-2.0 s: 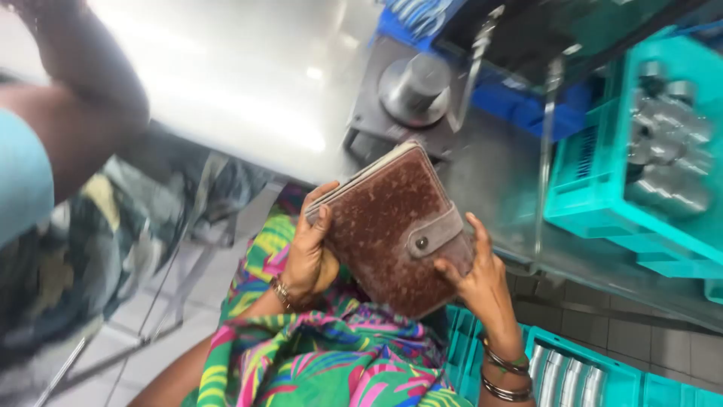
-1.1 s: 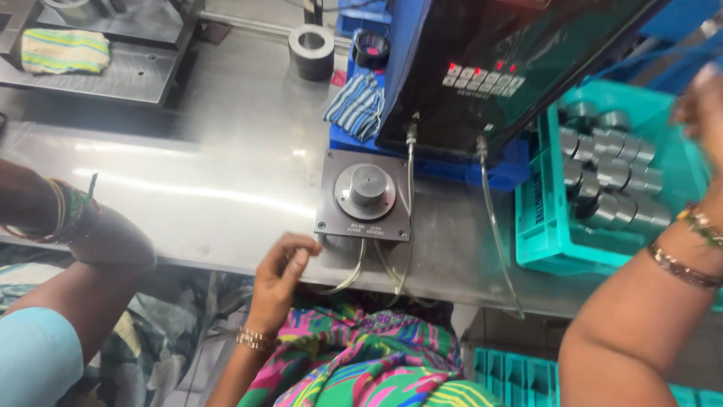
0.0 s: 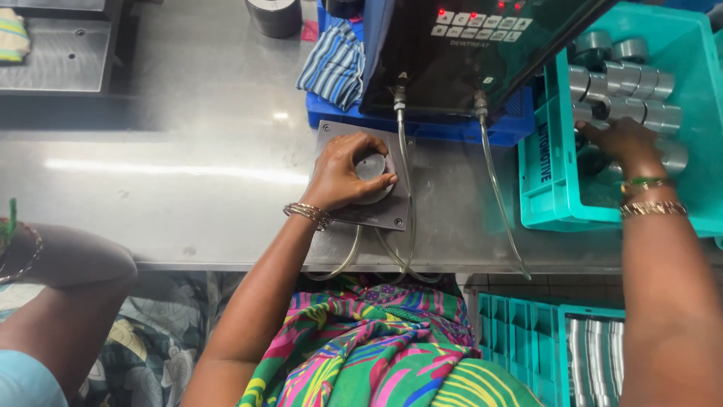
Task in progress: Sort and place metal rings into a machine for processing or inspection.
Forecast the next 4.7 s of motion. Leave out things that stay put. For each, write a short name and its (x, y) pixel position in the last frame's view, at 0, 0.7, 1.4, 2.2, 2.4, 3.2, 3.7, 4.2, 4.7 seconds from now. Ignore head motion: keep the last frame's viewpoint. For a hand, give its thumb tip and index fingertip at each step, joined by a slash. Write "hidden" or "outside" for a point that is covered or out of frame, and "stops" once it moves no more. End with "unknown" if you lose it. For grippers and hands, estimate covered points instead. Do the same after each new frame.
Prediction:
shiny metal ring: (599, 141) (477, 142) (248, 181) (315, 153) (330, 148) (221, 133) (181, 171) (53, 168) (53, 168)
shiny metal ring: hidden hidden hidden (593, 173) (594, 173) (370, 149) (332, 161) (339, 161) (342, 169)
shiny metal ring: hidden hidden hidden hidden hidden (568, 153) (568, 153) (608, 157) (606, 169)
left hand: (394, 177)/(378, 154) (347, 148)/(358, 139) (353, 183)/(324, 133) (369, 196)/(353, 135) (377, 191)/(359, 128) (324, 145)/(277, 94) (231, 173)/(184, 154) (371, 189)/(334, 132) (367, 203)/(348, 141)
right hand: (576, 125)/(607, 127) (534, 130)/(536, 107) (467, 119)/(480, 119) (585, 159)/(618, 155) (588, 151)/(609, 153) (359, 165)/(377, 143) (359, 156)/(371, 127) (594, 163)/(623, 144) (615, 155)/(638, 148)

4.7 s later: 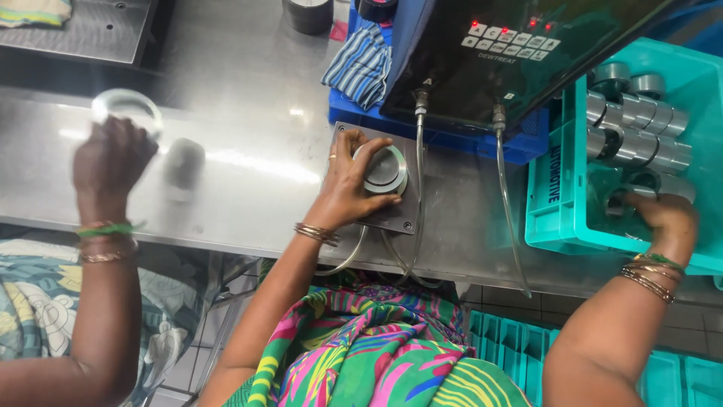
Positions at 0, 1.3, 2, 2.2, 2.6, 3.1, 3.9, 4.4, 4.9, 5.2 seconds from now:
shiny metal ring: (382, 168) (191, 169) (94, 160) stops
shiny metal ring: (625, 202) (368, 165) (389, 170) (393, 169) (396, 170) (377, 138) (151, 161) stops
shiny metal ring: hidden (623, 191) (644, 196) (647, 194) (644, 221) (687, 192) (353, 161) (360, 159) (363, 160) (372, 167)
left hand: (395, 205)/(386, 142) (227, 175)/(184, 152) (389, 202)/(386, 151) (402, 207)/(394, 146) (404, 211)/(396, 146) (392, 173)/(365, 112) (219, 145)/(197, 129) (357, 144)/(353, 131) (383, 169)/(359, 129) (388, 200)/(378, 142)
right hand: (635, 190)/(658, 186) (367, 179)/(392, 160) (616, 203)/(645, 196) (621, 199)/(655, 188) (628, 204)/(668, 203) (694, 191)/(698, 180) (342, 178)/(363, 165) (354, 190)/(368, 132) (401, 170)/(413, 126) (642, 175)/(666, 170)

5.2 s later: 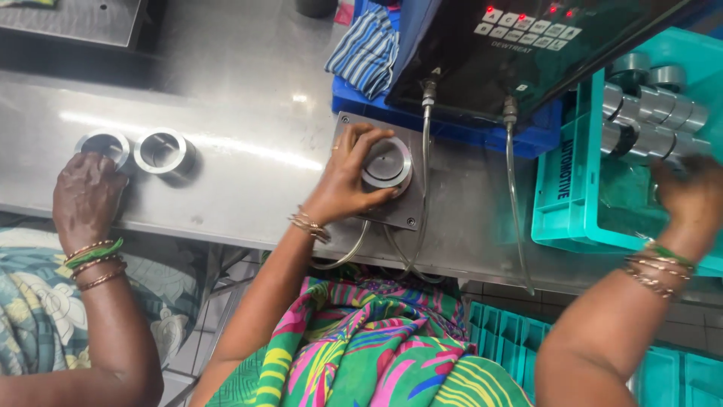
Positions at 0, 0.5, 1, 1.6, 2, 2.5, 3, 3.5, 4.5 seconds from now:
shiny metal ring: (385, 161) (405, 167) (406, 172) (314, 136) (212, 161) (136, 159) stops
shiny metal ring: (669, 187) (673, 197) (714, 198) (403, 164) (367, 158) (381, 164) (389, 163) (391, 166) (201, 167)
shiny metal ring: hidden hidden hidden hidden hidden hidden (615, 136) (704, 139) (378, 158)
left hand: (397, 194)/(388, 135) (397, 207)/(394, 147) (402, 203)/(394, 140) (371, 142)/(333, 90) (257, 168)/(216, 144) (317, 161)/(277, 122) (395, 200)/(399, 149) (402, 197)/(395, 138) (239, 174)/(192, 148)
right hand: (654, 169)/(679, 165) (666, 196)/(678, 219) outside/(716, 201) (389, 184)/(415, 168) (348, 179)/(368, 161) (633, 130)/(642, 116) (581, 143)/(585, 122) (638, 149)/(700, 126) (355, 189)/(390, 132)

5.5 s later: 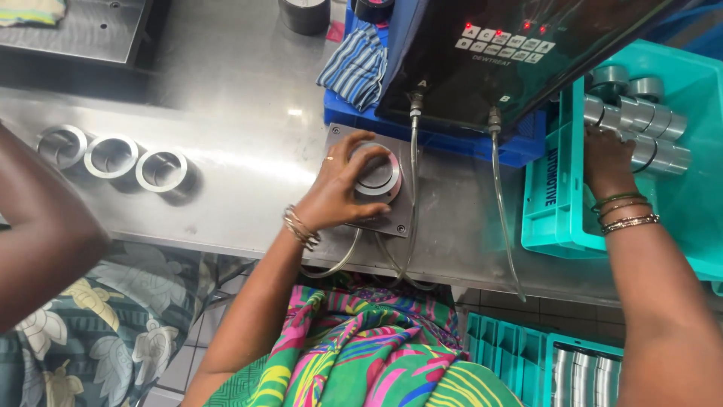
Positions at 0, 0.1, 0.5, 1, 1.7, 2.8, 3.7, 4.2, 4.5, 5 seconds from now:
shiny metal ring: (375, 170) (373, 168) (372, 174) (324, 121) (211, 162) (180, 161) (180, 161) (141, 147) (124, 129) (124, 129)
shiny metal ring: hidden hidden (667, 136) (405, 155) (366, 164) (371, 170) (243, 145) (200, 169) (160, 162) (156, 175)
shiny metal ring: hidden hidden hidden hidden (580, 143) (604, 160) (375, 164) (362, 168) (362, 168) (367, 176)
shiny metal ring: hidden hidden hidden hidden hidden hidden (590, 154) (590, 154) (590, 154) (613, 154)
left hand: (385, 208)/(386, 149) (392, 206)/(383, 142) (390, 204)/(378, 145) (363, 151)/(325, 95) (244, 171)/(202, 146) (375, 209)/(355, 140) (290, 157)/(246, 120) (237, 179)/(196, 153) (211, 170)/(170, 149) (390, 212)/(370, 149)
right hand: (579, 149)/(582, 125) (580, 147)/(583, 126) (620, 143)/(669, 122) (382, 182)/(416, 127) (365, 189)/(391, 127) (596, 175)/(609, 135) (353, 193)/(372, 136) (410, 164)/(430, 127) (626, 118)/(623, 121) (611, 158)/(643, 148)

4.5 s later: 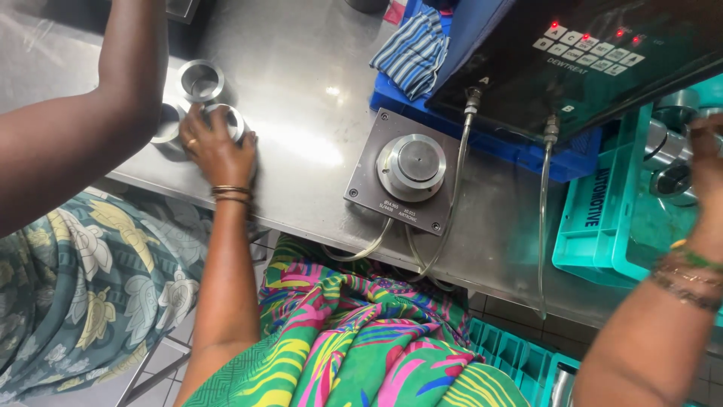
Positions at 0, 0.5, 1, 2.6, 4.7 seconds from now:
shiny metal ring: (223, 123) (199, 116) stops
shiny metal ring: (417, 161) (420, 169) (424, 165) (236, 111) (259, 87)
shiny metal ring: (674, 181) (673, 186) (694, 197) (417, 159) (293, 100)
left hand: (263, 139)/(229, 112) (443, 208)/(437, 142) (440, 212)/(435, 140) (288, 116)/(256, 95) (304, 130)/(282, 106)
right hand: (696, 150)/(692, 153) (663, 190)/(700, 184) (681, 194)/(693, 203) (710, 170)/outside outside/(717, 143)

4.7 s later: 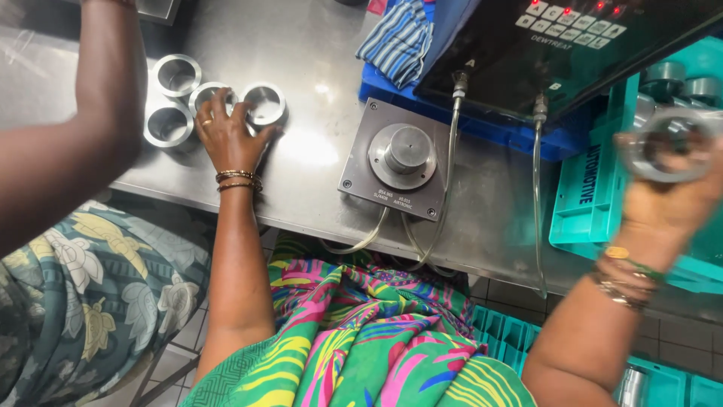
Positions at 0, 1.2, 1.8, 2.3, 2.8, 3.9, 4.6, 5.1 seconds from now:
shiny metal ring: (263, 105) (254, 82) stops
shiny metal ring: (671, 145) (408, 145) (418, 146) (419, 127) (261, 159) (220, 116) stops
shiny metal ring: (683, 164) (683, 164) (703, 176) (681, 191) hidden (402, 150) (412, 150) (410, 124)
shiny metal ring: hidden hidden hidden hidden hidden hidden (645, 151) (703, 140)
left hand: (278, 135)/(255, 111) (403, 182)/(421, 126) (417, 192)/(428, 133) (430, 163)/(427, 106) (294, 169)/(270, 139) (419, 179)/(413, 120) (423, 185)/(423, 125) (431, 156)/(418, 94)
right hand: (705, 147)/(685, 125) (698, 152)/outside (691, 178)/outside (706, 167)/(720, 177) unknown

